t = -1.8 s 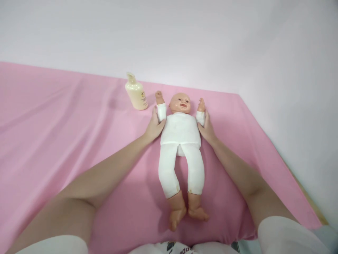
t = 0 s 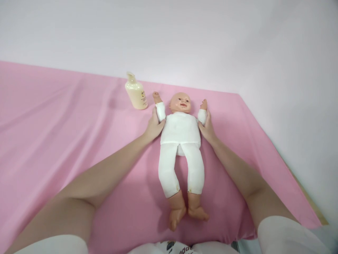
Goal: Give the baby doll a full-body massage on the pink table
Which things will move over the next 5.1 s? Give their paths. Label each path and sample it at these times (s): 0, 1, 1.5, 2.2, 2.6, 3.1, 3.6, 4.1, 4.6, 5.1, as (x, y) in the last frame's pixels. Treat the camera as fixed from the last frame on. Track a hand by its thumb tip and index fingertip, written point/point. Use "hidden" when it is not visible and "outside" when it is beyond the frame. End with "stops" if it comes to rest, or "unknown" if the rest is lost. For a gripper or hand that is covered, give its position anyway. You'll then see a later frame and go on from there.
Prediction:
left hand: (166, 119)/(157, 107) (170, 120)/(165, 108) (169, 119)/(157, 105) (169, 120)/(164, 108) (169, 119)/(165, 111) (167, 117)/(157, 105) (167, 116)/(163, 111) (168, 119)/(164, 113) (171, 121)/(167, 116) (167, 117)/(162, 112)
right hand: (196, 120)/(206, 107) (199, 119)/(208, 106) (199, 118)/(203, 107) (198, 120)/(207, 106) (198, 120)/(205, 106) (200, 118)/(206, 107) (198, 119)/(202, 110) (199, 120)/(206, 108) (198, 121)/(205, 108) (195, 120)/(198, 115)

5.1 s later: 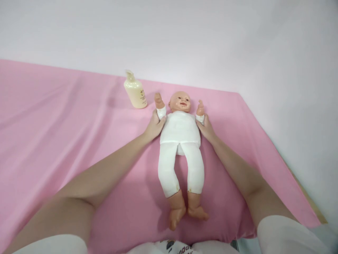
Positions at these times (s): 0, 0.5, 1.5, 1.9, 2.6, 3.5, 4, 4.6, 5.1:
left hand: (166, 116)/(162, 111) (166, 116)/(161, 110) (165, 116)/(160, 104) (166, 118)/(160, 106) unknown
right hand: (195, 120)/(198, 114) (198, 119)/(203, 113) (201, 119)/(206, 105) (198, 118)/(200, 106) (199, 120)/(208, 106) (197, 119)/(203, 107) (196, 119)/(202, 109) (195, 121)/(201, 111) (197, 118)/(205, 107)

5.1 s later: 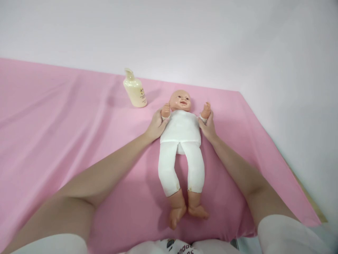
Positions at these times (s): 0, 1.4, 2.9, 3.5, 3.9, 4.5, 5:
left hand: (169, 117)/(168, 110) (172, 125)/(171, 119) (170, 120)/(164, 107) (170, 119)/(167, 109) (167, 117)/(158, 104) (168, 117)/(162, 106) (172, 120)/(168, 114)
right hand: (198, 117)/(205, 106) (194, 125)/(198, 112) (198, 119)/(209, 105) (197, 119)/(206, 106) unknown

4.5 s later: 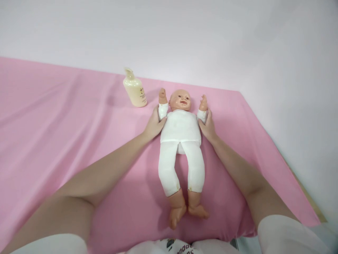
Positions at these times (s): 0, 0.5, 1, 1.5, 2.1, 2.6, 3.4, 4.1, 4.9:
left hand: (168, 117)/(162, 105) (172, 120)/(169, 113) (170, 117)/(166, 108) (168, 117)/(164, 110) (169, 117)/(164, 110) (170, 118)/(166, 110) (167, 117)/(163, 111) (172, 125)/(171, 119) (167, 116)/(158, 103)
right hand: (197, 118)/(205, 106) (196, 119)/(204, 105) (196, 118)/(205, 105) (196, 118)/(204, 108) (197, 117)/(205, 107) (196, 118)/(205, 106) (197, 118)/(202, 111) (193, 122)/(197, 113) (199, 116)/(203, 104)

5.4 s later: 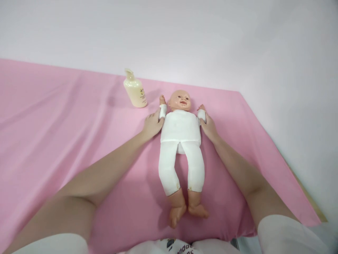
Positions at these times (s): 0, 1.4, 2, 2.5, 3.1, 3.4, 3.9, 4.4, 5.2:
left hand: (163, 118)/(162, 109) (165, 116)/(160, 106) (169, 119)/(161, 105) (174, 127)/(173, 118) (167, 117)/(162, 106) (166, 117)/(155, 103) (170, 119)/(164, 108) (168, 117)/(164, 106) (167, 117)/(157, 105)
right hand: (199, 117)/(200, 111) (201, 119)/(204, 107) (199, 118)/(212, 105) (192, 127)/(192, 119) (199, 118)/(201, 108) (198, 118)/(205, 107) (199, 119)/(209, 105) (197, 119)/(207, 105) (197, 118)/(211, 105)

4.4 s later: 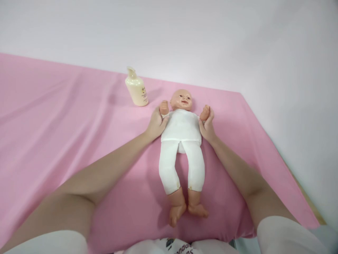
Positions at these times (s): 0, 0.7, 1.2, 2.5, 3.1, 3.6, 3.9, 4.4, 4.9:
left hand: (169, 116)/(165, 105) (168, 116)/(158, 104) (171, 119)/(168, 110) (169, 117)/(164, 104) (170, 119)/(166, 107) (169, 116)/(168, 108) (168, 115)/(162, 103) (168, 117)/(163, 106) (172, 121)/(170, 113)
right hand: (198, 119)/(208, 105) (197, 118)/(212, 105) (201, 118)/(215, 103) unknown

